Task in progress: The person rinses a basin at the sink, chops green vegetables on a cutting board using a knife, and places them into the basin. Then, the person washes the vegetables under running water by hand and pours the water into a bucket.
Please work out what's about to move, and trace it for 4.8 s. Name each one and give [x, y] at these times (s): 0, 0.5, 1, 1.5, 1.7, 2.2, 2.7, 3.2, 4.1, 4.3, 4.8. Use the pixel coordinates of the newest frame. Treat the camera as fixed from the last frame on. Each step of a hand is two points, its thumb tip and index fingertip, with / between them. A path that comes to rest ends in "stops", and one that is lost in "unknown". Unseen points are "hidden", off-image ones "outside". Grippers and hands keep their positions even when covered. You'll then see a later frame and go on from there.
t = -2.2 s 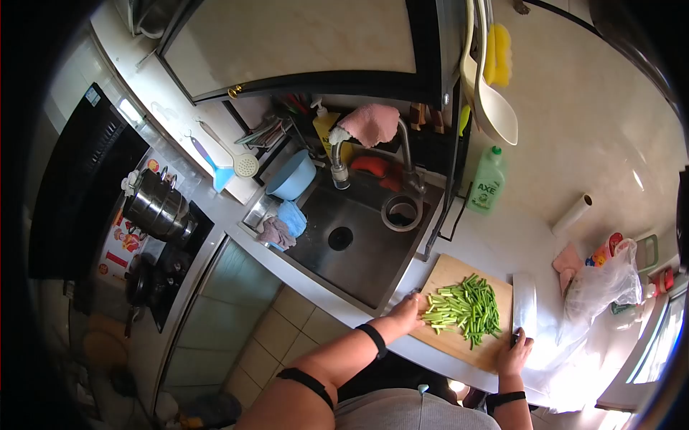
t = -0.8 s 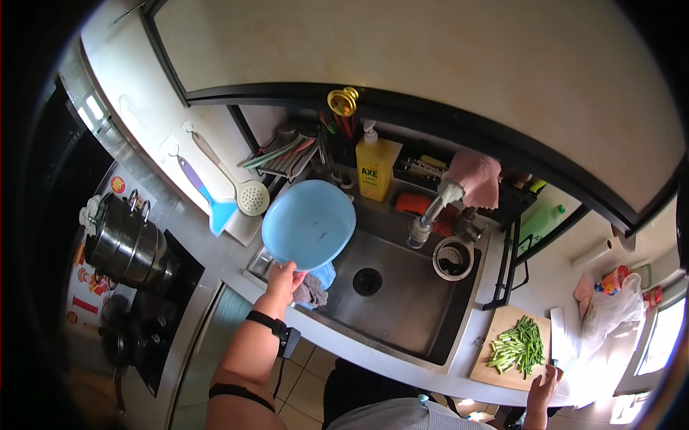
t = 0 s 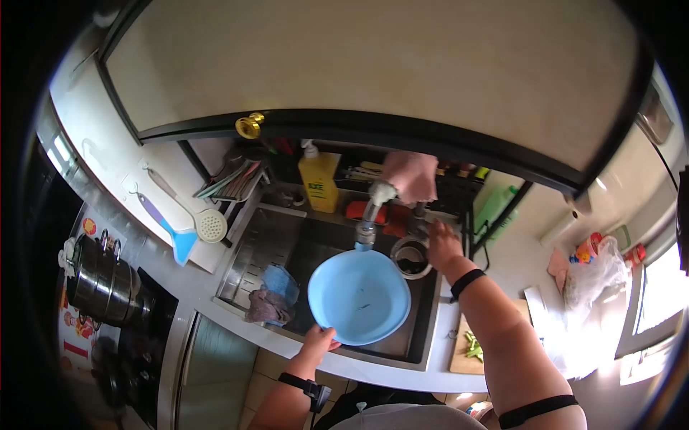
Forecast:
light blue plastic basin: [358, 297] [347, 277] [338, 271] [339, 285] [313, 270] [283, 244] [298, 281] [311, 283] [415, 316] [499, 315] [532, 257]
cleaver with black handle: [536, 310] [536, 310] [536, 310] [536, 310] [536, 310] [536, 310] [536, 310] [536, 310] [564, 318] [572, 316] [571, 313]
left hand: [335, 325]/[335, 326] [331, 310]/[330, 312] [321, 310]/[320, 307] [321, 319]/[319, 315] [294, 302]/[292, 292] [251, 291]/[250, 292] [255, 320]/[255, 313] [271, 316]/[272, 307] [395, 373]/[381, 359] [471, 366]/[465, 355] [518, 273]/[514, 272]
right hand: [434, 247]/[432, 226] [437, 245]/[438, 229] [433, 241]/[437, 230] [431, 230]/[433, 228] [428, 228]/[428, 228] [427, 233]/[426, 227] [421, 320]/[415, 313] [437, 356]/[434, 350] [549, 360]/[555, 349] [552, 362]/[558, 351] [546, 363]/[555, 350]

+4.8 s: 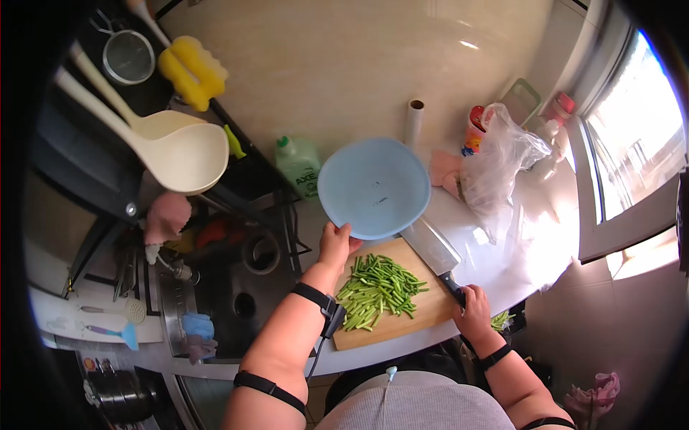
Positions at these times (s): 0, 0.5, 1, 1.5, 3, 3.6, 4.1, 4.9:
left hand: [348, 223]/[348, 223] [343, 221]/[345, 225] [336, 330]/[327, 320] [343, 334]/[333, 324] [274, 395]/[271, 391] outside outside [269, 429]/outside
right hand: [460, 307]/[465, 288] [456, 298]/[458, 283] [454, 295]/[460, 283] [452, 293]/[459, 282] [311, 331]/[298, 318] [222, 309]/[221, 304] [212, 314]/[211, 312] [239, 298]/[233, 295]

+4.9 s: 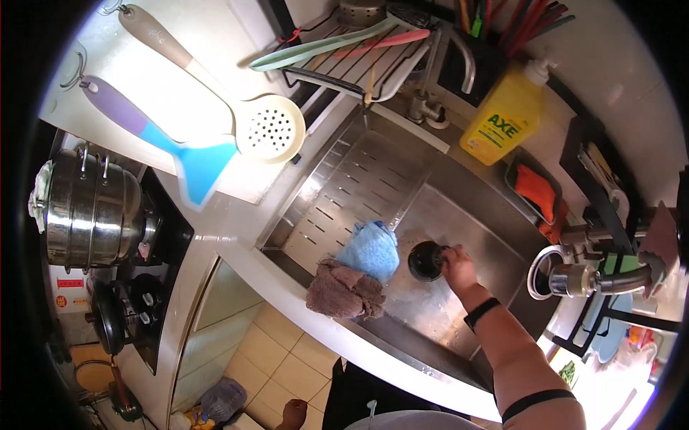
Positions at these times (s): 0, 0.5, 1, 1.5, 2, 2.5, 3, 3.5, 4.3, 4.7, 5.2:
small round metal drain strainer: [430, 259] [464, 283] [463, 282] [495, 334] [494, 402] outside outside outside outside outside outside
left hand: [306, 403]/[303, 401] [300, 395]/[299, 396] [298, 394]/[297, 393] [301, 366]/[298, 367] [315, 348]/[313, 347] [356, 393]/[351, 388] [377, 416]/[369, 417] [390, 412]/[386, 411] [393, 416]/[389, 414] [395, 423]/[391, 422] [396, 422]/[393, 421]
right hand: [446, 264]/[444, 254] [466, 296]/[480, 279] [457, 294]/[478, 273] [490, 353]/[521, 330] [493, 422]/[524, 407] outside outside outside outside outside outside

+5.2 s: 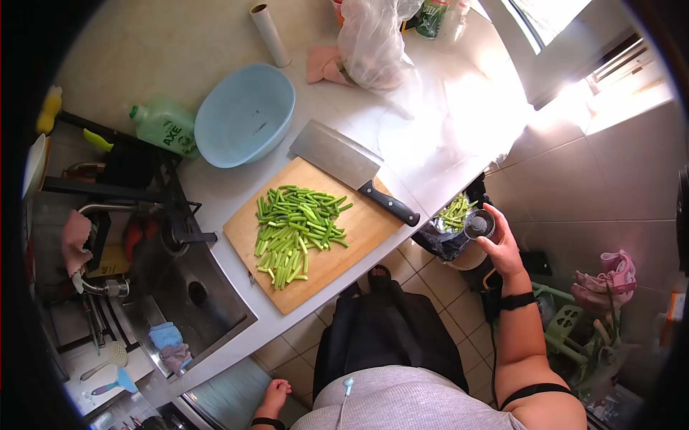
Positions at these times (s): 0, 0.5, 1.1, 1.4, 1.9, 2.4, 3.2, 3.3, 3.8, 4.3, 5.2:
small round metal drain strainer: [479, 224] [470, 226] [468, 212] [243, 315] [201, 308] [193, 299] stops
left hand: [283, 383]/[285, 383] [285, 379]/[287, 380] [296, 395]/[298, 395] [281, 396]/[284, 397] [211, 396]/[213, 394] [221, 405]/[225, 404] [177, 377]/[178, 380] [180, 372]/[185, 377] [178, 369]/[188, 378] [173, 372]/[179, 374] [177, 388]/[178, 387]
right hand: [478, 238]/[485, 205] [465, 228]/[477, 209] [471, 221]/[474, 209] [246, 334]/[248, 316] [197, 320]/[202, 305] [193, 309]/[192, 299] [167, 349]/[161, 342] [167, 352]/[162, 345] [165, 268]/[165, 260] [156, 256]/[155, 248] [145, 227]/[130, 210]

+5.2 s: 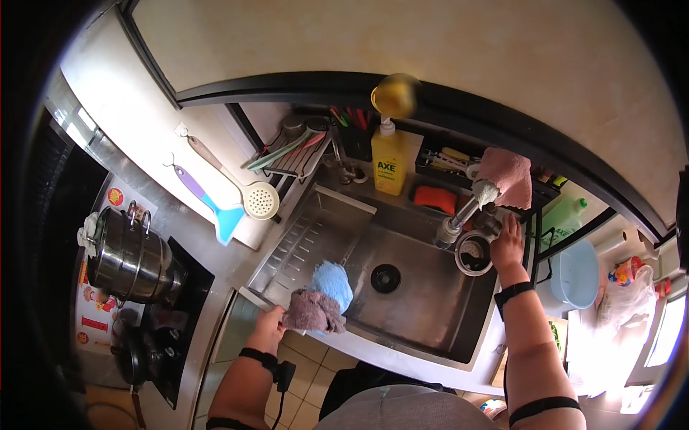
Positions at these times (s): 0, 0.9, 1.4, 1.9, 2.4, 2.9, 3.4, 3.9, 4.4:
steel drain tray with cloths: [309, 256] [264, 321] [263, 322] [263, 322] [263, 321] [265, 321] stops
chrome swivel faucet head: [448, 232] [440, 231] [424, 216] [423, 215] [423, 216] [422, 228] [422, 231] [425, 236] [421, 210]
left hand: [282, 309]/[278, 306] [256, 393]/[259, 387] [258, 392]/[264, 385] [259, 393]/[265, 385] [260, 393]/[266, 386] stops
right hand: [499, 239]/[507, 216] [441, 220]/[449, 219] [445, 212]/[441, 208] [446, 215]/[444, 209] [434, 217]/[440, 210] [437, 223]/[438, 222] [438, 225]/[438, 223] [438, 227]/[439, 226] [429, 215]/[437, 203]

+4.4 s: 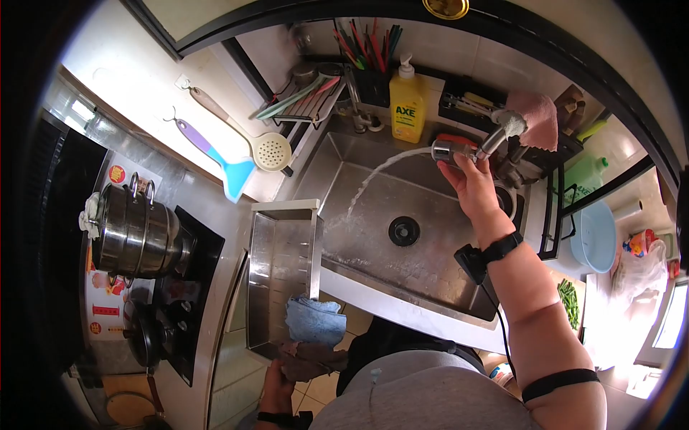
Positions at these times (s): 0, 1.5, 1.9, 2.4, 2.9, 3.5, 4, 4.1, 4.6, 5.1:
steel drain tray with cloths: [285, 279] [288, 282] [290, 280] [293, 277] [292, 278] [299, 264] [320, 228] [326, 220] [324, 196] [324, 193]
chrome swivel faucet head: [448, 152] [450, 176] [460, 187] [474, 172] [453, 151] [448, 176] [474, 190] [476, 186] stops
left hand: [282, 359]/[288, 350] [284, 360]/[289, 351] [285, 358]/[289, 349] [287, 354]/[291, 346] [287, 356]/[290, 346] [286, 344]/[291, 339] [300, 314]/[297, 310] [299, 307]/[297, 300] [298, 255]/[295, 257] [301, 241]/[298, 244]
right hand: [458, 155]/[465, 144] [466, 163]/[460, 163] [466, 170]/[465, 175] [469, 174]/[481, 159] [455, 154]/[464, 146] [464, 162]/[458, 164] [472, 186]/[482, 173] [472, 184]/[484, 166] stops

